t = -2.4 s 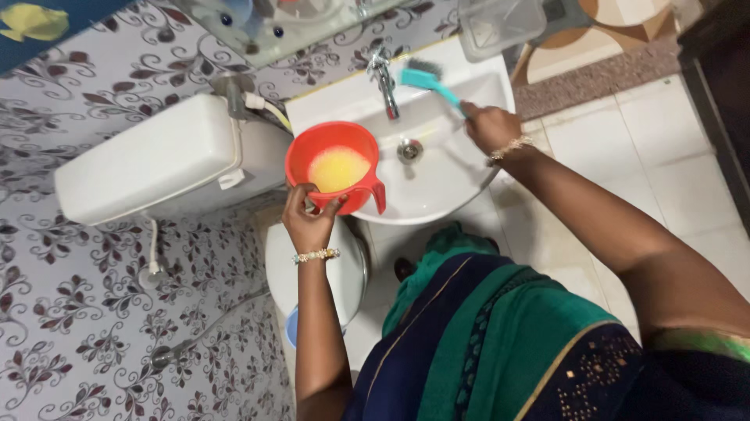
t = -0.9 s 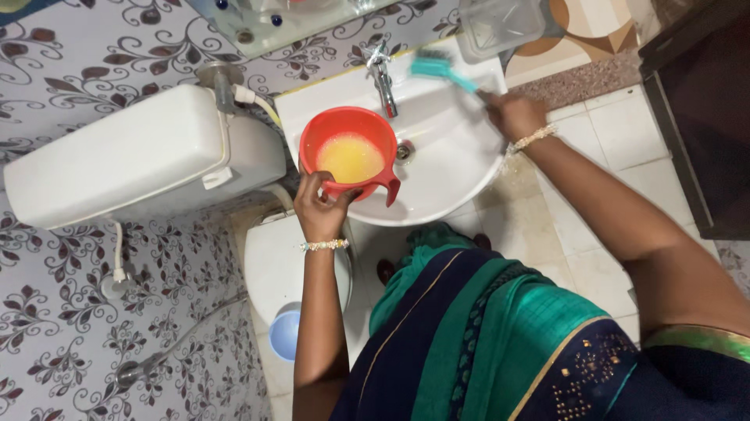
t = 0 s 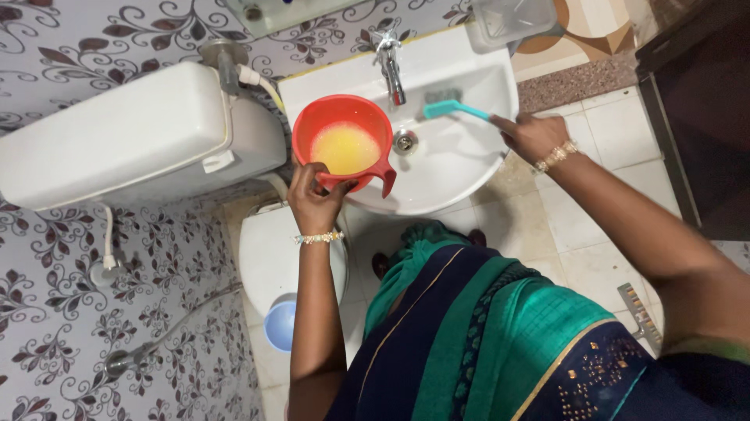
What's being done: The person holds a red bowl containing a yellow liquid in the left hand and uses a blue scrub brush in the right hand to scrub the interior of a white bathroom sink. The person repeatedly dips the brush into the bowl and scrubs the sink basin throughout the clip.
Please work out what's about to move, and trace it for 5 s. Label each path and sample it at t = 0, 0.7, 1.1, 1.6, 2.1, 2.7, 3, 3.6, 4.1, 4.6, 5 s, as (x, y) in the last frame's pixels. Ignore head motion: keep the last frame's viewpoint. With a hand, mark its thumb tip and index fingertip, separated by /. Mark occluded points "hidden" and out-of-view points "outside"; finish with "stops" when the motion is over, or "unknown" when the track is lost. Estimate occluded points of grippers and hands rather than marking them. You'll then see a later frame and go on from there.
red plastic mug with handle: (343, 144) (332, 147) (330, 144) (332, 143) (333, 143) (335, 143) (334, 147) (332, 145) (324, 137) stops
turquoise scrub brush: (469, 110) (397, 136) (412, 132) (415, 149) (466, 140) (434, 143) (429, 134) (430, 143) (427, 146) (442, 147) (389, 156)
left hand: (350, 182)/(326, 171) (347, 185)/(319, 177) (348, 187)/(317, 178) (347, 182)/(319, 176) (347, 185)/(319, 177) (351, 185)/(320, 177) (350, 188)/(320, 181) (349, 185)/(316, 177) (339, 180)/(311, 176) stops
right hand: (509, 140)/(495, 123) (415, 135)/(413, 130) (428, 137)/(430, 129) (428, 163)/(427, 158) (474, 147)/(477, 144) (450, 155)/(454, 150) (446, 143)/(450, 138) (443, 144)/(444, 139) (451, 147)/(449, 140) (460, 153)/(461, 144) (398, 162)/(398, 151)

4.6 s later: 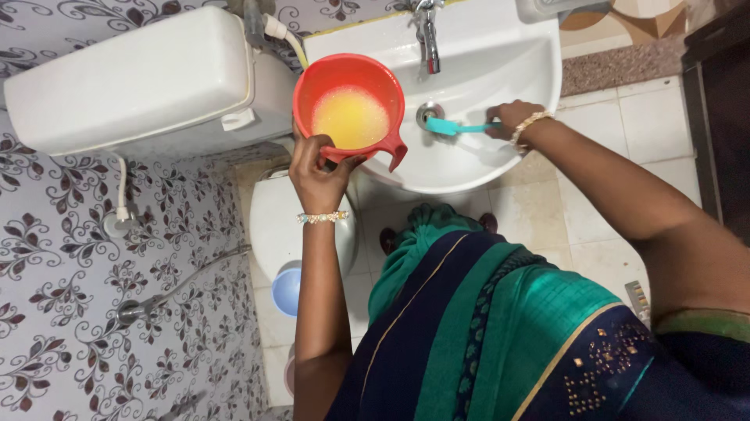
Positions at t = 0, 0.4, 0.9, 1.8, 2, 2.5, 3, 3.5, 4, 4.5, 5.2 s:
red plastic mug with handle: (349, 106) (352, 102) (358, 109) (362, 106) (366, 109) (374, 115) (368, 120) stops
turquoise scrub brush: (466, 129) (410, 132) (424, 120) (503, 98) (437, 158) (501, 146) (542, 82) (509, 147) (540, 95) (529, 91) (521, 91)
left hand: (363, 154)/(332, 146) (364, 150)/(332, 142) (370, 154)/(340, 142) (374, 153)/(343, 141) (376, 154)/(346, 142) (382, 159)/(354, 146) (376, 164)/(348, 152) (372, 168)/(347, 156) stops
right hand: (485, 136)/(487, 127) (418, 140)/(419, 128) (433, 132)/(427, 120) (503, 141)/(505, 118) (467, 159)/(466, 148) (520, 143)/(524, 138) (558, 105)/(558, 105) (555, 126)/(548, 123) (565, 112)/(554, 97) (542, 111)/(535, 94) (532, 134)/(527, 100)

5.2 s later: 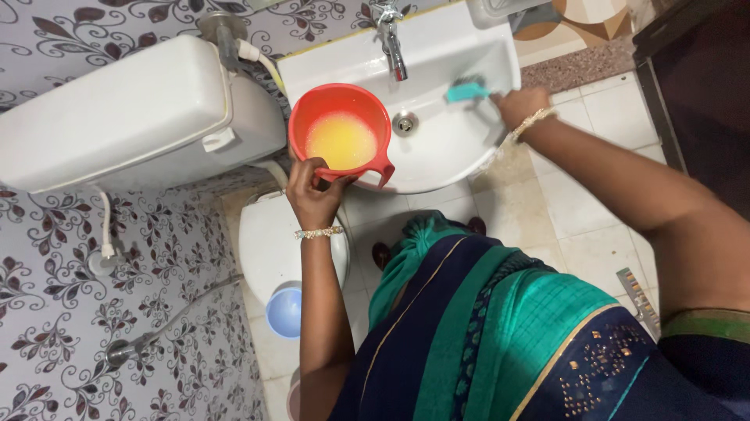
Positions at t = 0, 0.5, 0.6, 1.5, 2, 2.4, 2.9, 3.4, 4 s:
red plastic mug with handle: (340, 132) (341, 133) (336, 131) (331, 119) (335, 110) (335, 116) (322, 113) (320, 106) (316, 112)
turquoise scrub brush: (489, 94) (505, 61) (487, 125) (505, 105) (456, 147) (439, 147) (396, 151) (394, 152) (450, 106)
left hand: (352, 175)/(326, 166) (354, 177)/(326, 170) (351, 173)/(323, 165) (344, 164)/(317, 157) (348, 156)/(320, 149) (346, 163)/(320, 154) (341, 156)/(309, 153) (341, 149)/(310, 144) (337, 156)/(308, 149)
right hand: (504, 132)/(496, 102) (531, 84)/(526, 67) (497, 137)/(491, 121) (524, 125)/(519, 120) (476, 154)/(476, 142) (459, 146)/(458, 138) (398, 155)/(401, 147) (408, 156)/(409, 147) (468, 113)/(469, 107)

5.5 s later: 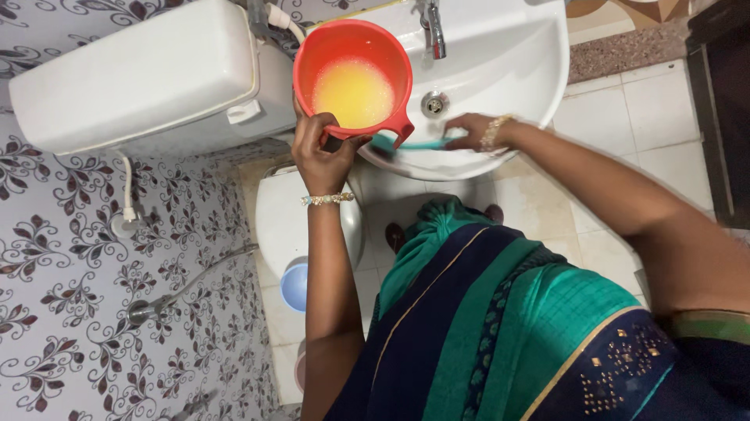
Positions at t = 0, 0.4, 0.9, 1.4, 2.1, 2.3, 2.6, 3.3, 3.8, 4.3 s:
red plastic mug with handle: (353, 80) (352, 83) (359, 85) (364, 78) (371, 77) (365, 77) (364, 84) (365, 92) (363, 82) (356, 87)
turquoise scrub brush: (418, 145) (413, 142) (413, 151) (419, 145) (486, 149) (528, 105) (543, 80) (451, 160) (479, 117) (416, 121)
left hand: (368, 133)/(338, 123) (364, 134)/(337, 125) (374, 137)/(343, 126) (373, 129)/(345, 118) (375, 133)/(348, 121) (374, 129)/(346, 120) (376, 133)/(347, 122) (377, 143)/(350, 133) (373, 138)/(345, 126) (365, 138)/(342, 128)
right hand: (443, 150)/(445, 138) (434, 146)/(436, 138) (432, 156)/(434, 144) (433, 164)/(433, 155) (516, 148)/(509, 139) (539, 131)/(530, 117) (560, 109)/(543, 91) (484, 158)/(481, 141) (483, 158)/(478, 131) (420, 135)/(419, 122)

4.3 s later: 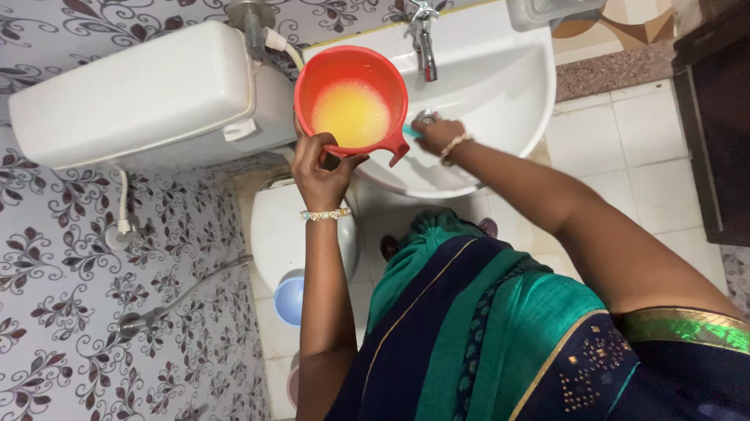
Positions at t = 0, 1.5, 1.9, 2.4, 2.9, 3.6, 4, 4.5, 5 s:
turquoise scrub brush: (412, 132) (436, 137) (428, 145) (406, 152) (460, 115) (428, 141) (432, 134) (399, 128) (506, 84)
right hand: (416, 147)/(415, 134) (448, 146)/(439, 137) (447, 156)/(438, 147) (408, 157)/(410, 146) (472, 125)/(468, 116) (444, 157)/(436, 145) (451, 166)/(436, 145) (401, 138)/(395, 122) (535, 93)/(523, 81)

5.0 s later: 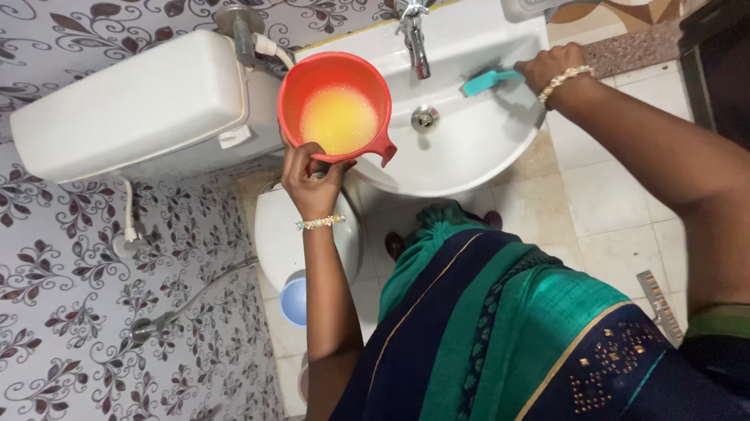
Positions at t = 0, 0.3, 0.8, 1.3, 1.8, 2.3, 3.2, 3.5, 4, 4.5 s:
red plastic mug with handle: (335, 108) (338, 109) (338, 108) (344, 110) (349, 115) (365, 86) (364, 76) (368, 85) (355, 95) (363, 96)
turquoise scrub brush: (504, 76) (408, 106) (459, 79) (498, 70) (529, 71) (498, 129) (483, 139) (481, 149) (480, 152) (489, 156)
left hand: (343, 159)/(322, 151) (343, 159)/(322, 152) (355, 157)/(324, 150) (358, 158)/(330, 152) (362, 158)/(335, 148) (373, 116)/(348, 99) (373, 98)/(345, 82) (366, 126)/(342, 110) (356, 134)/(334, 120) (357, 118)/(329, 105)
right hand: (533, 83)/(521, 72) (434, 107)/(418, 98) (487, 86)/(476, 77) (521, 78)/(517, 66) (559, 79)/(563, 65) (527, 149)/(528, 135) (511, 160)/(508, 147) (508, 166)/(506, 154) (511, 172)/(509, 157) (518, 176)/(516, 164)

